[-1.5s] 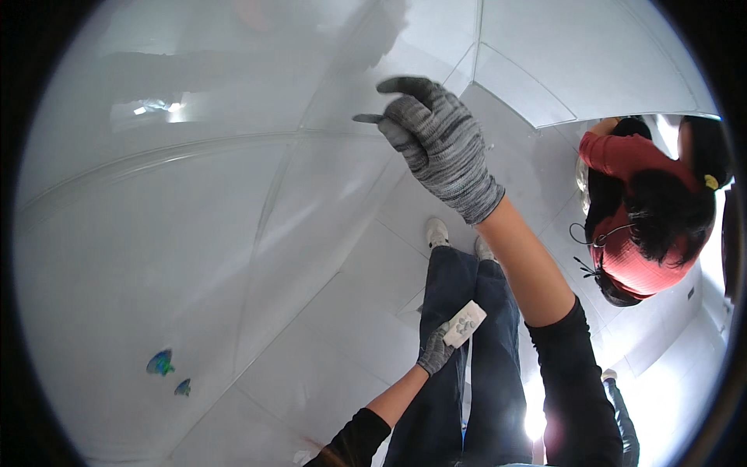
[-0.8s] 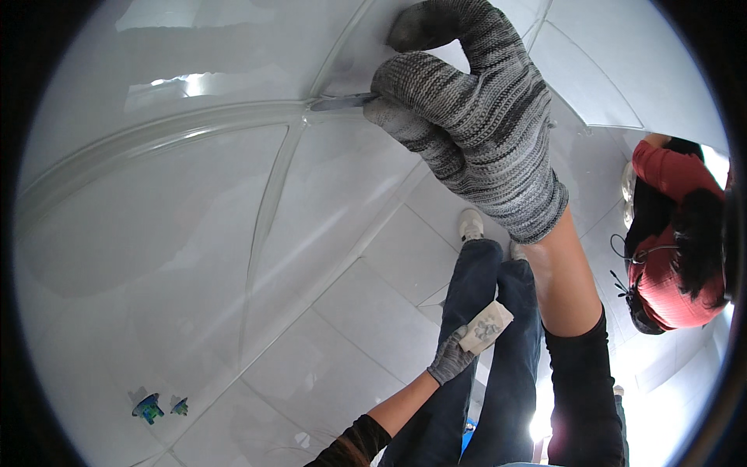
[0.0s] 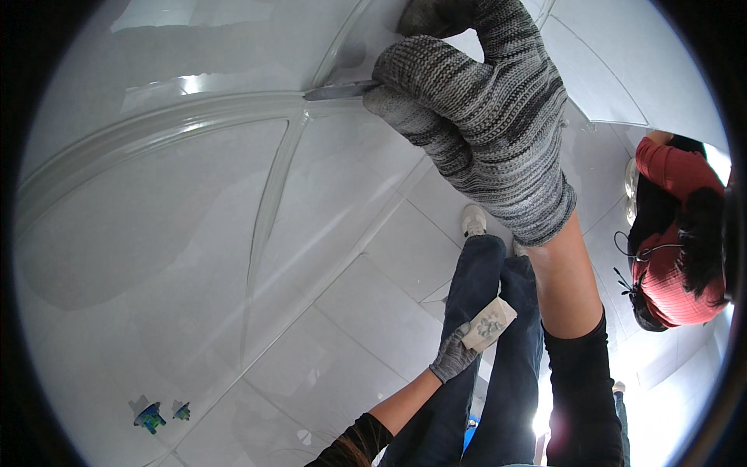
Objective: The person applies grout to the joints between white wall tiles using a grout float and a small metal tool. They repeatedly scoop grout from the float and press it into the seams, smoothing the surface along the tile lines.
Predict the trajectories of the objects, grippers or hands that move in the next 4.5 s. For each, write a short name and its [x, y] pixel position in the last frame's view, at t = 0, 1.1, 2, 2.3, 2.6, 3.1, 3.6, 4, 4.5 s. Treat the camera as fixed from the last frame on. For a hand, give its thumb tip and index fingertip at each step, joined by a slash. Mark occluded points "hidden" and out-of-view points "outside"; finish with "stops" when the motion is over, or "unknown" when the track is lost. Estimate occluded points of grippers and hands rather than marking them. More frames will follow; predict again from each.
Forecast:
small flat metal grout tool: [347, 90] [340, 53] [304, 92] [299, 91] [300, 73] [352, 19] outside [455, 10] [654, 307]
folded beige paper pad with grout smears: [489, 325] [482, 317] [479, 315] [478, 313] [475, 314] [475, 315] [470, 313] [464, 297] [624, 300]
left hand: [464, 326]/[478, 323] [458, 316]/[472, 314] [455, 314]/[471, 310] [454, 312]/[470, 309] [452, 313]/[468, 310] [450, 314]/[465, 313] [446, 310]/[461, 309] [435, 298]/[451, 293] [605, 288]/[614, 278]
right hand: [373, 79]/[420, 33] [357, 69]/[382, 26] [336, 80]/[351, 40] [331, 83]/[341, 45] [330, 77]/[334, 40] [381, 46]/[374, 5] outside [494, 69]/[488, 27] [664, 322]/[663, 309]

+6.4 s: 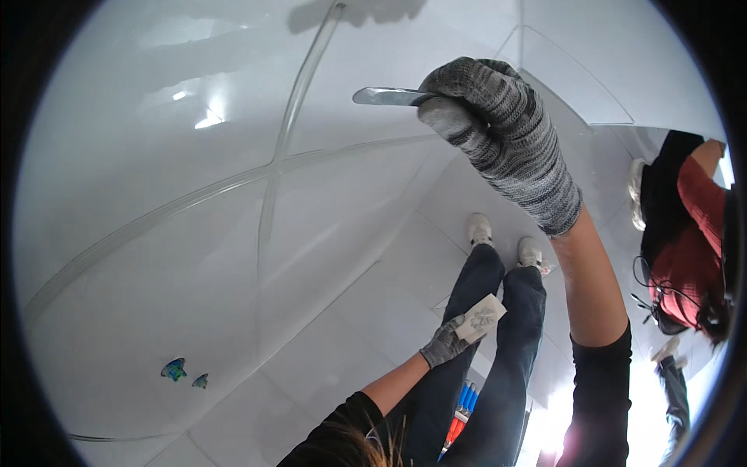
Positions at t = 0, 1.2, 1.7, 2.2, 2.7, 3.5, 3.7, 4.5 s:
small flat metal grout tool: [399, 97] [354, 116] [351, 109] [376, 85] [332, 120] [340, 96] [346, 84] [355, 22]
left hand: [460, 317]/[475, 316] [456, 314]/[476, 313] [453, 312]/[472, 312] [452, 310]/[472, 310] stops
right hand: [441, 116]/[433, 89] [378, 101]/[386, 75] [382, 108]/[384, 79] [402, 87]/[398, 57] [361, 108]/[370, 82] [368, 114]/[358, 76] [378, 104]/[362, 64] [372, 46]/[367, 13]

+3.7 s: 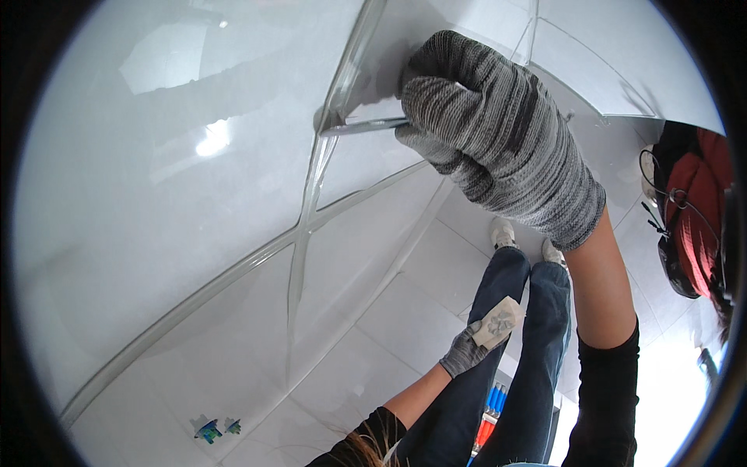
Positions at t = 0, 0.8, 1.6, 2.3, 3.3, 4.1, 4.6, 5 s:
small flat metal grout tool: [373, 125] [384, 33] outside outside [678, 325] [653, 428] hidden hidden
folded beige paper pad with grout smears: [497, 322] [497, 322] [494, 322] [493, 322] [651, 270] [633, 428] hidden hidden
left hand: [477, 323]/[496, 319] [476, 323]/[494, 320] [472, 323]/[493, 319] [473, 322]/[492, 319] [609, 261]/[639, 253] [603, 427]/[637, 405] unknown
right hand: [419, 152]/[395, 96] [412, 74]/[401, 19] outside outside [678, 355]/[674, 337] [652, 448]/[652, 435] unknown

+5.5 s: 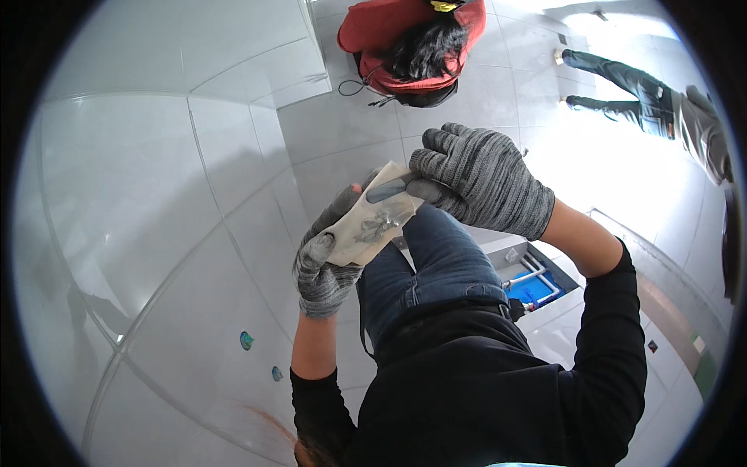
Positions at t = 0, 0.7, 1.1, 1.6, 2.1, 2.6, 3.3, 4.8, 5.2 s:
small flat metal grout tool: [393, 187] [444, 144] [418, 154] [500, 184] [393, 267] [385, 268] [365, 291] [384, 204] [372, 262]
folded beige paper pad with grout smears: [373, 218] [389, 236] [416, 251] [331, 194] [322, 267] [302, 325] [301, 324] [264, 308] [290, 282]
left hand: [324, 239]/[353, 185] [328, 260]/[353, 199] [351, 271]/[388, 228] [308, 248]/[322, 193] [255, 317]/[299, 206] [249, 358]/[229, 302] [252, 354]/[251, 288] [212, 346]/[224, 244] [233, 346]/[229, 231]
right hand: [413, 188]/[414, 162] [476, 157]/[441, 145] [432, 201]/[411, 167] [512, 201]/[479, 183] [412, 278]/[415, 258] [405, 268]/[405, 265] [383, 295]/[387, 284] [395, 234]/[389, 220] [395, 281]/[392, 262]

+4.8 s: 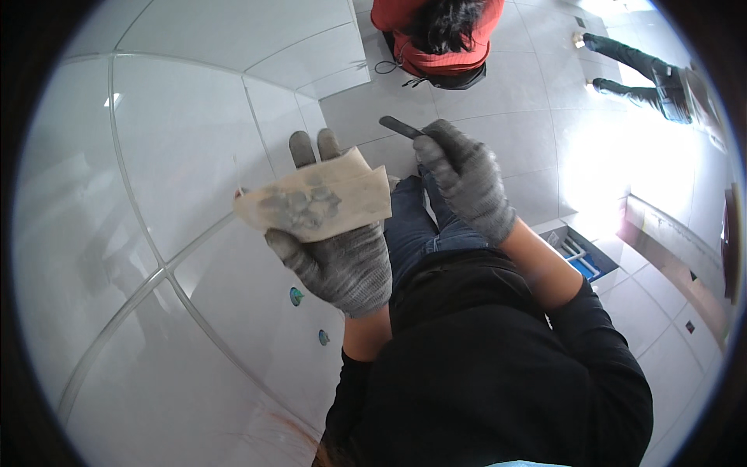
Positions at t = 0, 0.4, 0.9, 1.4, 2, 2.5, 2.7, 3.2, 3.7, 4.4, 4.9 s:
small flat metal grout tool: [406, 130] [401, 177] [426, 165] [446, 130] [349, 119] [265, 93] [267, 92] [264, 88] [260, 88] stops
folded beige paper pad with grout smears: [315, 198] [338, 167] [371, 158] [383, 168] [403, 209] [419, 217] [419, 220] [418, 220] [417, 215] stops
left hand: [268, 226]/[290, 153] [288, 211]/[297, 133] [326, 196]/[337, 128] [340, 198]/[351, 137] [385, 211]/[399, 197] [402, 216]/[416, 208] [404, 219]/[415, 212] [403, 221]/[414, 215] [401, 216]/[411, 208] stops
right hand: [415, 147]/[413, 145] [420, 189]/[418, 180] [439, 184]/[427, 188] [452, 168]/[440, 159] [352, 121]/[351, 128] [266, 91]/[269, 102] [265, 92]/[271, 102] [265, 85]/[272, 95] [260, 86]/[267, 95] [258, 90]/[263, 98] [258, 94]/[266, 97]

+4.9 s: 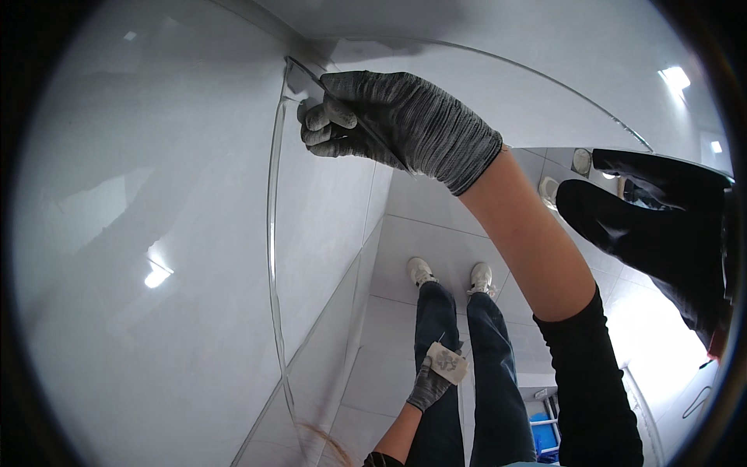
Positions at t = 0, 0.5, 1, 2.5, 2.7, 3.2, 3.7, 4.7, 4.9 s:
small flat metal grout tool: [323, 88] [325, 99] [321, 119] [383, 398] [424, 350] [481, 325] [503, 338] [508, 360] [512, 350]
folded beige paper pad with grout smears: [446, 362] [446, 363] [448, 363] [456, 370] [443, 355] [457, 322] [485, 317] [470, 358] [470, 359]
left hand: [428, 356]/[446, 348] [428, 356]/[446, 349] [429, 358]/[446, 351] [426, 363]/[444, 351] [416, 352]/[435, 336] [423, 320]/[454, 291] [449, 325]/[477, 308] [429, 368]/[456, 341] [430, 371]/[456, 344]
right hand: [321, 91]/[337, 110] [335, 90]/[312, 124] [333, 124]/[307, 135] [384, 389]/[394, 388] [427, 353]/[427, 343] [484, 329]/[490, 320] [511, 347]/[516, 331] [520, 364]/[531, 354] [524, 354]/[533, 341]

